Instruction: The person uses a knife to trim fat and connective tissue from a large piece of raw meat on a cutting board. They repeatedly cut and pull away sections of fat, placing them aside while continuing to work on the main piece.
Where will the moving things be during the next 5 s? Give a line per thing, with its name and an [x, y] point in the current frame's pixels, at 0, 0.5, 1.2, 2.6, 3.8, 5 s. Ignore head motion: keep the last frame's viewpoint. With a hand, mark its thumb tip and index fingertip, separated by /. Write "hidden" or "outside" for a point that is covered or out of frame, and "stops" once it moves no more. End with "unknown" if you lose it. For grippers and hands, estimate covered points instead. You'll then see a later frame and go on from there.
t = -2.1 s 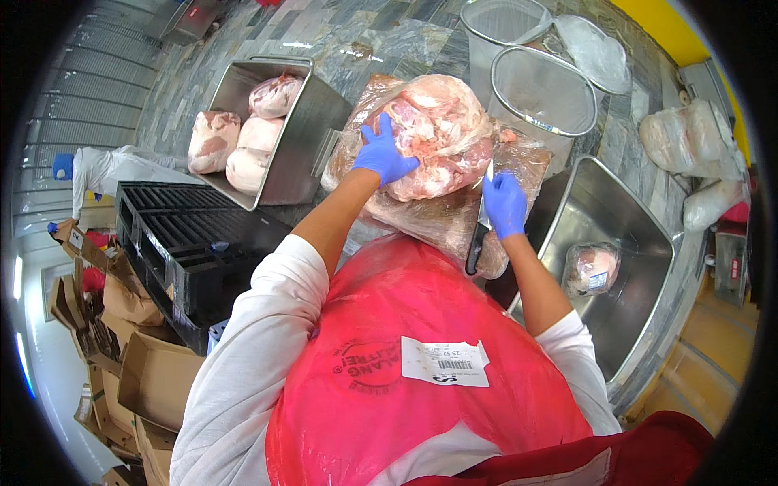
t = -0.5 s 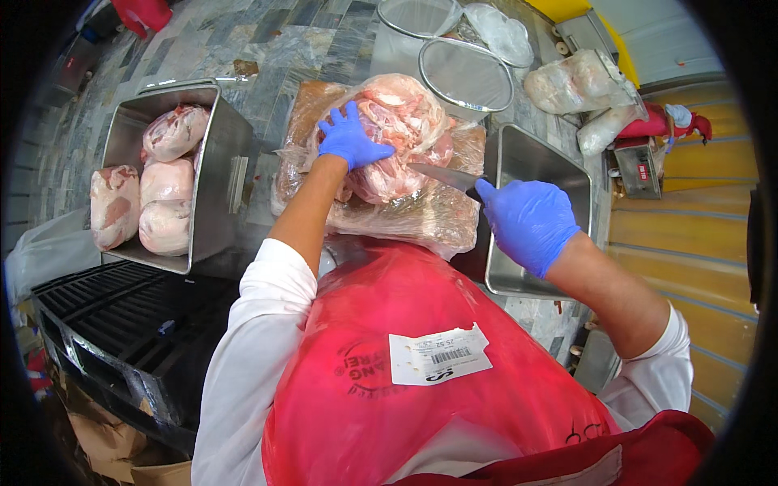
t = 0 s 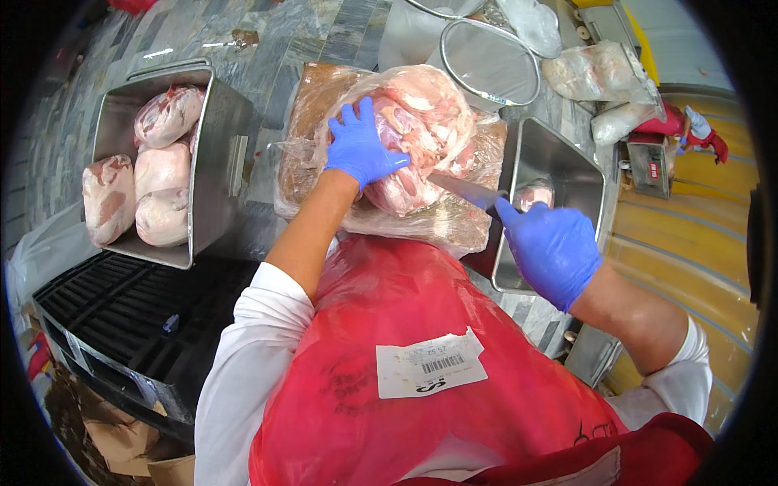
black-handled knife: [479, 196] [459, 215] [496, 222] [430, 210] [492, 177] [484, 217]
large piece of raw meat: [407, 137] [412, 131] [406, 126] [383, 115] [410, 132] [388, 120]
left hand: [403, 155]/[361, 97] [391, 146]/[362, 83] [390, 135]/[353, 81] [359, 129]/[317, 92] [401, 144]/[351, 93] [362, 124]/[329, 79]
right hand: [510, 241]/[510, 206] [478, 253]/[482, 230] [513, 248]/[513, 226] [427, 250]/[441, 229] [530, 197]/[509, 176] [493, 247]/[497, 222]

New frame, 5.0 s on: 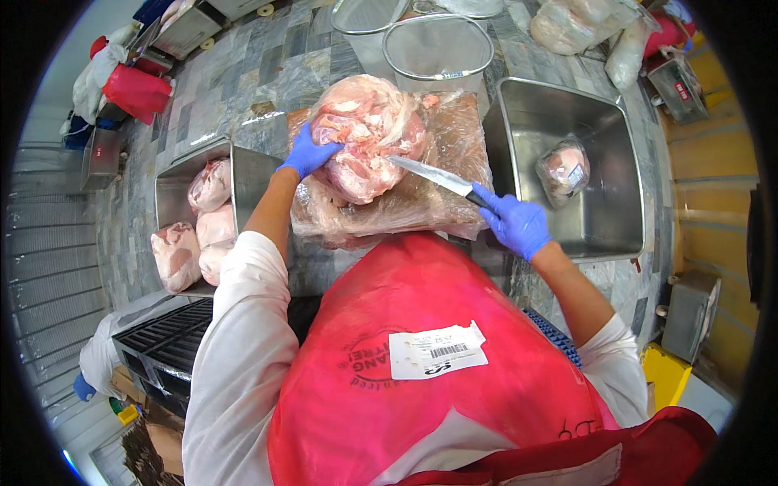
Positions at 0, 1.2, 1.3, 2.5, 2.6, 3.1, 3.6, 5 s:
black-handled knife: [451, 183] [436, 198] [432, 203] [438, 192] [434, 199] [424, 209] [429, 199] [412, 170]
left hand: [339, 146]/[309, 122] [354, 155]/[309, 140] [350, 152]/[312, 139] [351, 146]/[318, 125] [349, 146]/[318, 125] [350, 142]/[311, 120] [347, 143]/[311, 148] [341, 146]/[313, 156]
right hand: [483, 214]/[477, 186] [458, 237]/[461, 206] [449, 243]/[454, 212] [459, 225]/[461, 202] [452, 240]/[456, 211] [434, 242]/[440, 222] [442, 241]/[448, 217] [430, 210]/[436, 189]

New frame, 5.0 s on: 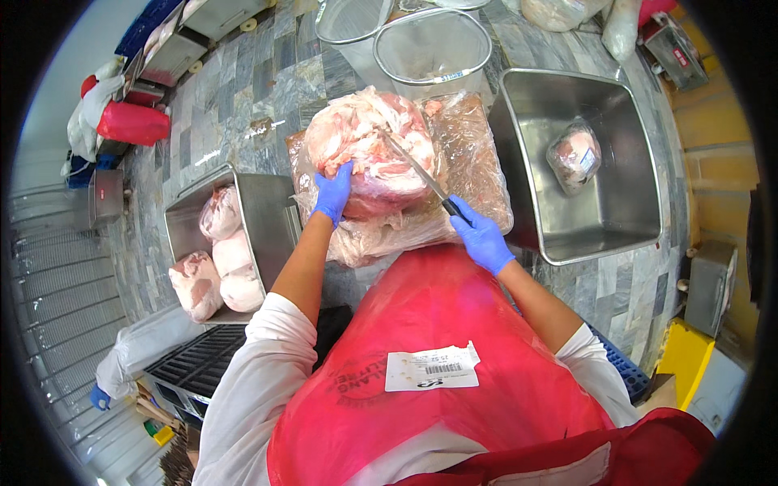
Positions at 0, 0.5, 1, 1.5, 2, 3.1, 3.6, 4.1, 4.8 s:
black-handled knife: [429, 181] [480, 181] [456, 159] [472, 163] [473, 164] [474, 192] [475, 139] [477, 173] [495, 176]
left hand: [350, 162]/[322, 174] [360, 158]/[328, 166] [360, 165]/[328, 170] [354, 162]/[324, 167] [352, 161]/[327, 167] [352, 159]/[326, 172] [358, 158]/[330, 170] [352, 162]/[324, 175] [343, 165]/[308, 185]
right hand: [453, 223]/[456, 199] [517, 210]/[518, 190] [484, 172]/[493, 164] [518, 183]/[500, 158] [514, 177]/[500, 160] [500, 225]/[499, 199] [508, 147]/[499, 133] [507, 199]/[500, 174] [507, 217]/[514, 195]

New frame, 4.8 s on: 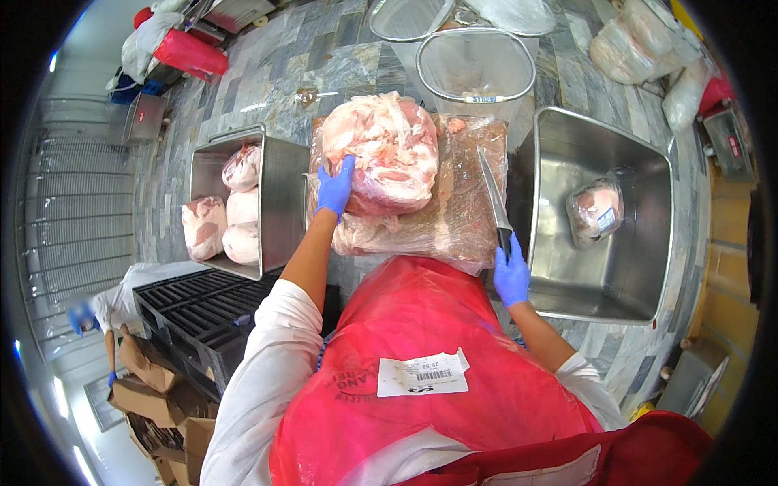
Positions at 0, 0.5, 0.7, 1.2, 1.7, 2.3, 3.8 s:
black-handled knife: [497, 207] [469, 199] stops
left hand: [352, 159]/[319, 168] [398, 181]/[375, 144] [403, 186]/[390, 151] [404, 191]/[396, 157] [401, 191]/[396, 159] [402, 195]/[396, 161] [390, 197]/[390, 161]
right hand: [496, 250]/[511, 231] [447, 191]/[446, 177] [416, 157]/[404, 146] [415, 167]/[416, 160] [417, 172]/[429, 170] [423, 174]/[432, 173] [419, 193]/[427, 189]

